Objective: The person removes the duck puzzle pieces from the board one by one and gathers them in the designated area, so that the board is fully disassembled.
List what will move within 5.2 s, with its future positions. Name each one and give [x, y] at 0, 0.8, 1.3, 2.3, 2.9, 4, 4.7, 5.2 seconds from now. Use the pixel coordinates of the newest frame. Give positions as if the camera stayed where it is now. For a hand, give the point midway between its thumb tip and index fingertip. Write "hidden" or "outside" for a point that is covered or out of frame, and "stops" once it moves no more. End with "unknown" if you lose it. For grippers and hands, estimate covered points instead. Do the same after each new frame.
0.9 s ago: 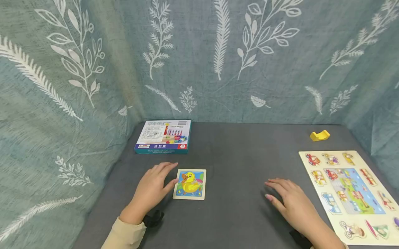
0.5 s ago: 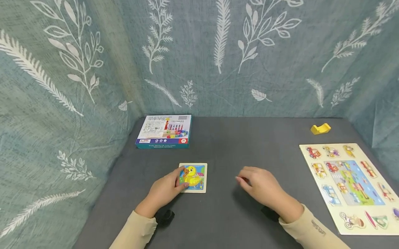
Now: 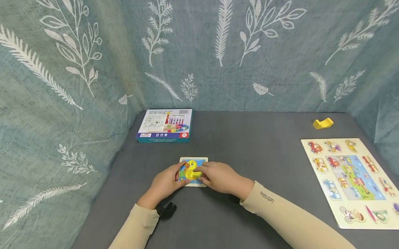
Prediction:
blue corner puzzle piece with orange beak: [186, 164] [186, 164] [186, 164] [186, 164] [186, 164] [187, 160] [225, 154] [227, 153]
right hand: [190, 175] [176, 172] [177, 167] [176, 165] [176, 162] [176, 161] [215, 154] [185, 161]

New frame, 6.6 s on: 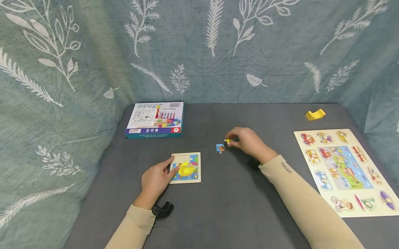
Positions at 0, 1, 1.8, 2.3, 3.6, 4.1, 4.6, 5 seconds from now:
puzzle piece with yellow duck head: [228, 141] [233, 148] stops
blue and green corner puzzle piece with pink tab: [194, 159] [194, 159] [193, 159] hidden [250, 147] stops
right hand: [217, 142] [185, 157] [182, 160] [182, 159] [236, 147] [233, 147] [183, 155] [170, 165]

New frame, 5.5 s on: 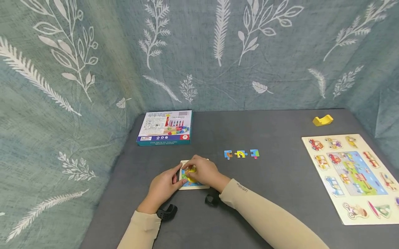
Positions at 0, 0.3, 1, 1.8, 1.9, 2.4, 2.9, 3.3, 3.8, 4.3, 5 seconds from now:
blue, orange and yellow edge puzzle piece: [186, 173] [187, 172] [196, 163] [230, 167] stops
yellow cross-shaped puzzle piece: [194, 173] [194, 173] [194, 173] [194, 173] [194, 173] [194, 173] [193, 172] [195, 167] [241, 162] stops
right hand: [178, 171] [177, 171] [191, 162] [223, 169] [222, 168] [185, 172] [185, 172] [188, 165] [230, 157] [234, 166] [198, 167]

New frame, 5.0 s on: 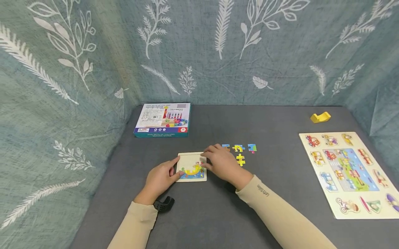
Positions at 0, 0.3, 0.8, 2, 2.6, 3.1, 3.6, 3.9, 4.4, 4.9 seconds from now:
yellow and pink edge puzzle piece: [199, 166] [199, 166] [213, 158] [252, 161] stops
blue corner puzzle piece with green patch: [184, 176] [184, 176] [184, 176] [184, 176] [184, 176] [183, 174] [190, 172] [223, 175] [227, 178] [228, 176]
right hand: [196, 161] [190, 166] [205, 157] [243, 159] [181, 168] [177, 171] [186, 167] [213, 170] [217, 177] [185, 171]

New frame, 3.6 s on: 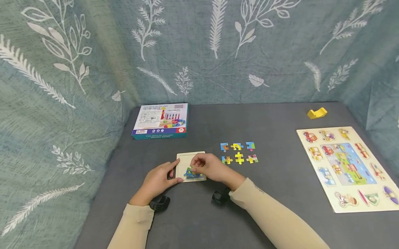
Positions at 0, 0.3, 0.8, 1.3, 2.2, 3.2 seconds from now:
blue corner puzzle piece with green patch: [190, 172] [222, 174] [226, 176] stops
yellow and blue edge puzzle piece: [191, 176] [191, 176] [191, 176] [191, 176] [189, 174] [239, 174]
right hand: [185, 167] [212, 169] [216, 176] [184, 171] [181, 171] [230, 174]

